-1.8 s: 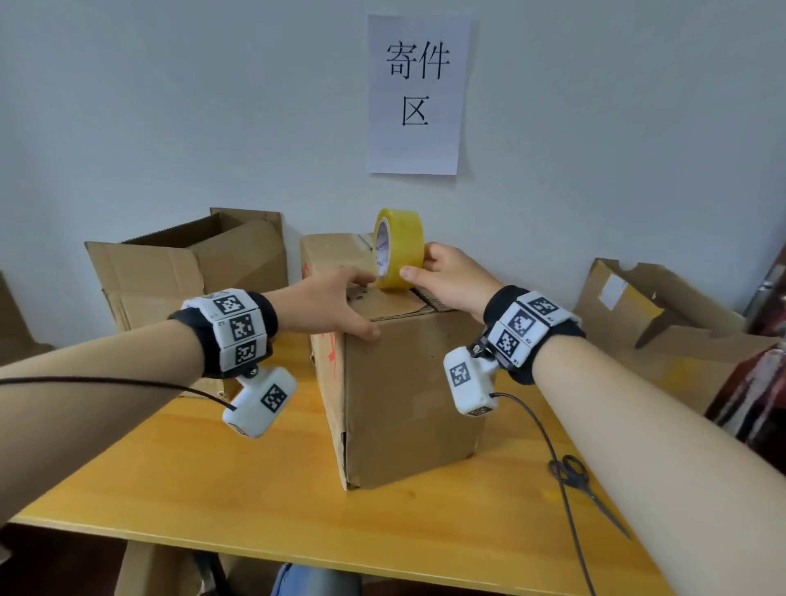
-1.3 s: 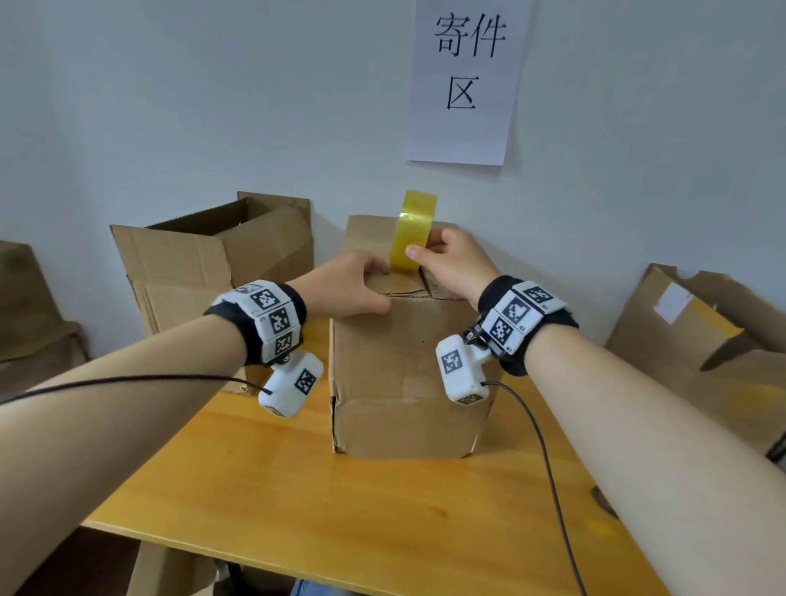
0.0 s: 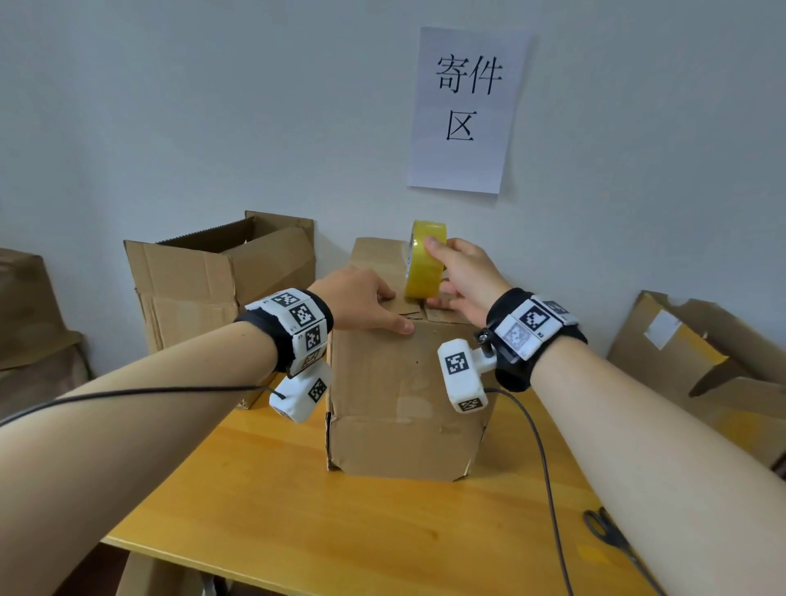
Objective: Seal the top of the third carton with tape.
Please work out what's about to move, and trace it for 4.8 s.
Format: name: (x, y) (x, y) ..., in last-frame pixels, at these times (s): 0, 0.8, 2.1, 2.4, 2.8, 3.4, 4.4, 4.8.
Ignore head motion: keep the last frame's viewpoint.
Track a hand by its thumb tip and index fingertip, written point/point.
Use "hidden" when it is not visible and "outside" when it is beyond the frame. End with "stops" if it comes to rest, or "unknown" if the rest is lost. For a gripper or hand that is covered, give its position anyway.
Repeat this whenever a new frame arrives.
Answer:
yellow tape roll: (425, 261) (430, 273) (438, 339) (442, 348) (441, 362) (436, 378) (435, 363) (430, 379)
left hand: (414, 324)/(391, 290) (417, 324)/(394, 294) (411, 317)/(400, 307) stops
right hand: (421, 236)/(422, 250) (432, 256)/(430, 279) (436, 284)/(452, 313) (443, 294)/(465, 328) (443, 312)/(472, 349) (447, 332)/(472, 376) (449, 317)/(457, 354) (444, 335)/(469, 375)

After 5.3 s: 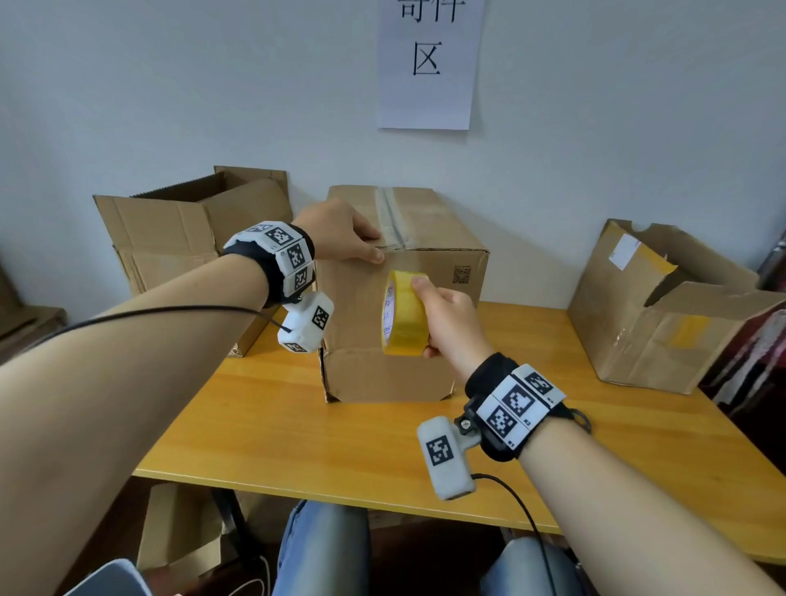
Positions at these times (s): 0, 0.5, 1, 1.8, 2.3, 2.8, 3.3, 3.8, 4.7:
left hand: (385, 251)/(379, 233) (394, 243)/(394, 236) (392, 231)/(389, 239) (391, 195)/(386, 237) (388, 194)/(385, 216) (386, 190)/(381, 207) (379, 183)/(374, 207) (376, 184)/(373, 209) (386, 202)/(382, 209)
right hand: (414, 274)/(413, 303) (433, 247)/(417, 248) (383, 223)/(388, 241) (395, 210)/(393, 218) (401, 199)/(405, 221) (393, 199)/(396, 205) (385, 189)/(388, 207) (381, 185)/(385, 197) (371, 207)/(377, 215)

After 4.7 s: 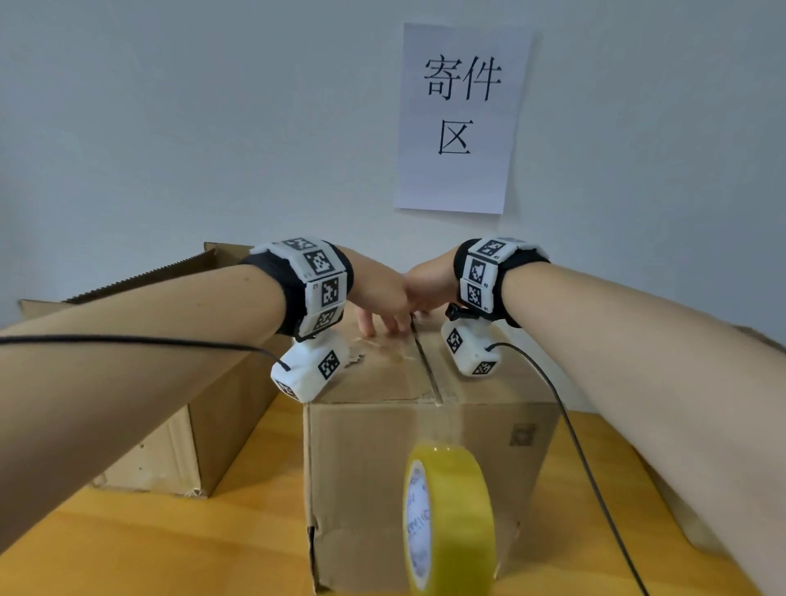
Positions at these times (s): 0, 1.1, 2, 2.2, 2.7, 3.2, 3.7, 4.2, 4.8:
black-handled scissors: outside outside outside outside outside (644, 585) (678, 411) (516, 333) (498, 365)
left hand: (412, 320)/(405, 323) (445, 425)/(416, 391) (644, 417)/(633, 398) outside outside/(667, 562) outside/(656, 587) (767, 503)/(755, 514) (541, 389)/(565, 383) (465, 476)/(450, 499)
right hand: (391, 321)/(396, 325) (441, 420)/(445, 399) (574, 417)/(559, 408) (652, 493)/(651, 476) outside (658, 562)/(692, 591) (767, 399)/(730, 433) (572, 310)/(534, 333) (495, 341)/(518, 354)

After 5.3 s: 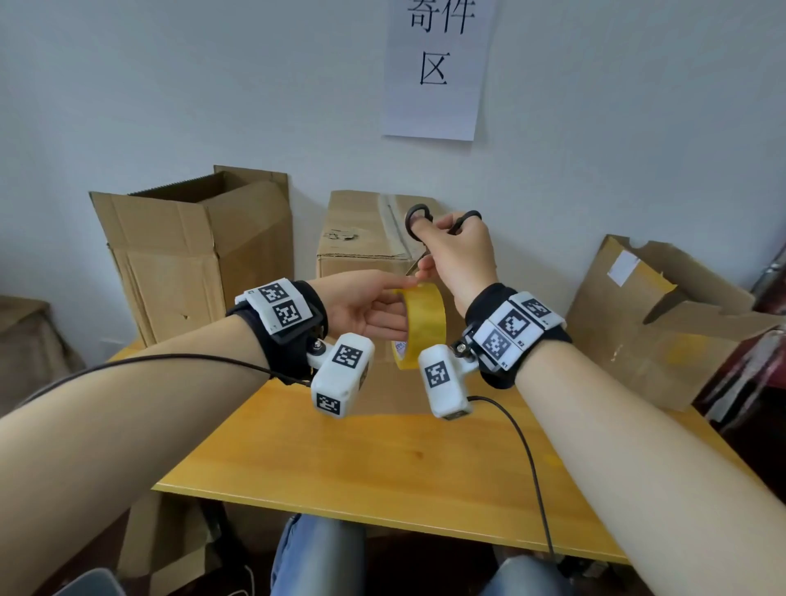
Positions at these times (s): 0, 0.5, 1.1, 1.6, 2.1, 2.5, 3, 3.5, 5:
yellow tape roll: (421, 324) (422, 323) (422, 326) (423, 324) (422, 324) (420, 327) (427, 331) (426, 330) (428, 340)
black-handled scissors: (429, 248) (432, 250) (454, 245) (430, 247) (423, 250) (443, 255) (457, 255) (456, 254) (446, 264)
left hand: (424, 285)/(417, 307) (426, 285)/(416, 307) (421, 289)/(414, 309) (425, 289)/(416, 309) (424, 288)/(417, 310) (419, 292)/(413, 311) (426, 295)/(420, 314) (425, 295)/(418, 313) (431, 305)/(426, 324)
right hand: (415, 213)/(436, 223) (417, 215)/(443, 229) (434, 209)/(462, 223) (410, 212)/(436, 225) (404, 216)/(433, 227) (430, 217)/(455, 233) (455, 226)/(463, 239) (468, 217)/(458, 240) (446, 230)/(439, 250)

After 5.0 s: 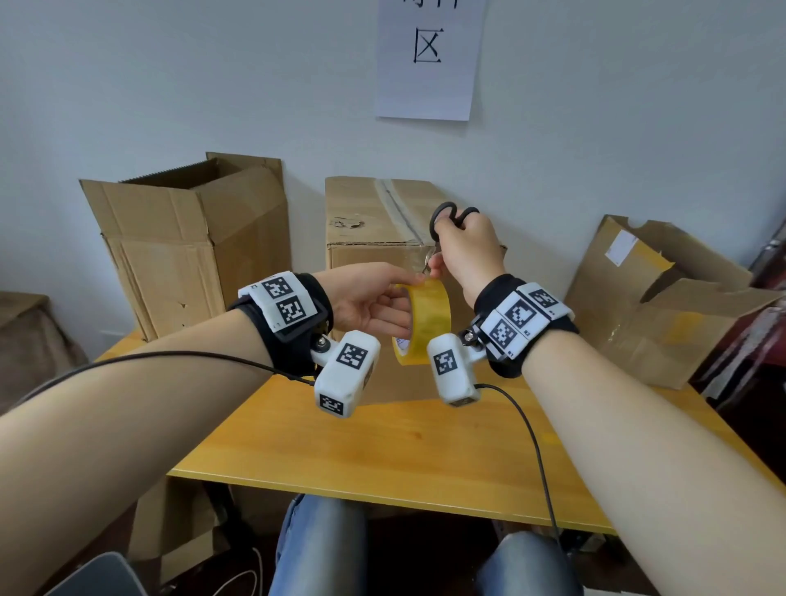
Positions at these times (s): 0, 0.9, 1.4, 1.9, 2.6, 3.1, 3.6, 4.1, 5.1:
yellow tape roll: (424, 321) (435, 344) (513, 369) (523, 378) (526, 384) (552, 349) (574, 383) (572, 364) (572, 364)
black-handled scissors: (440, 243) (481, 265) (546, 367) (545, 406) (559, 421) stops
left hand: (426, 286)/(422, 305) (439, 308)/(436, 326) (510, 344)/(509, 358) (521, 354)/(518, 367) (524, 359)/(522, 376) (541, 353)/(538, 358) (558, 326)/(568, 323) (477, 208)/(501, 212) (428, 258)/(415, 241)
right hand: (440, 209)/(434, 230) (490, 232)/(482, 252) (536, 342)/(546, 351) (547, 384)/(553, 399) (547, 395)/(564, 404) (545, 350)/(552, 353) (569, 367)/(560, 372) (500, 221)/(484, 212) (425, 255)/(422, 232)

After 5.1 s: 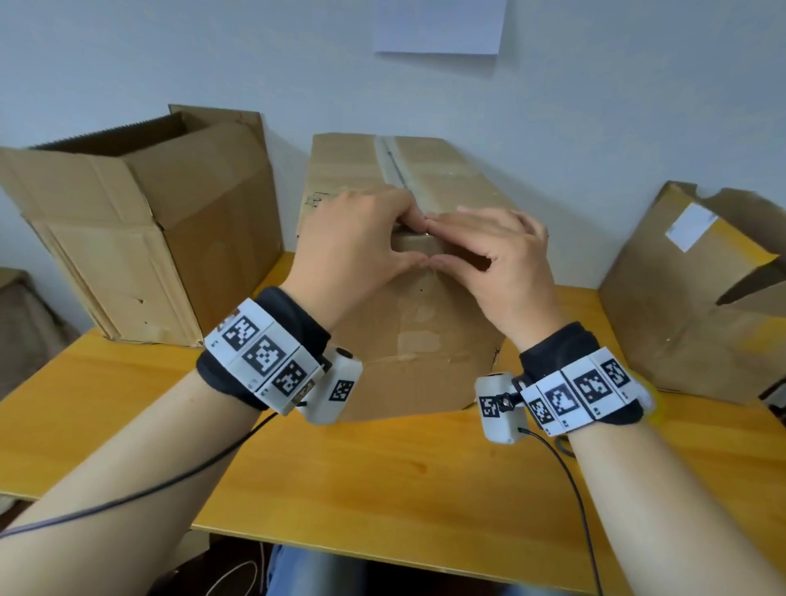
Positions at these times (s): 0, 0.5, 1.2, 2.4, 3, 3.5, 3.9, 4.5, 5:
cardboard carton with red KANS lettering: (403, 283) (403, 283) (403, 283) (395, 288) (369, 329) (391, 321) (392, 315) (400, 295) (384, 275)
left hand: (437, 257)/(418, 232) (423, 259)/(412, 238) (408, 244)/(425, 226) (303, 219)/(300, 234) (300, 239)/(295, 269) (344, 256)/(303, 271) (320, 248)/(288, 265) (356, 313)/(326, 298) (315, 243)/(257, 222)
right hand: (433, 252)/(429, 219) (435, 265)/(427, 219) (454, 243)/(440, 223) (506, 191)/(497, 191) (446, 229)/(432, 221) (533, 273)/(541, 276) (517, 244)/(527, 258) (455, 219)/(468, 224) (528, 254)/(543, 217)

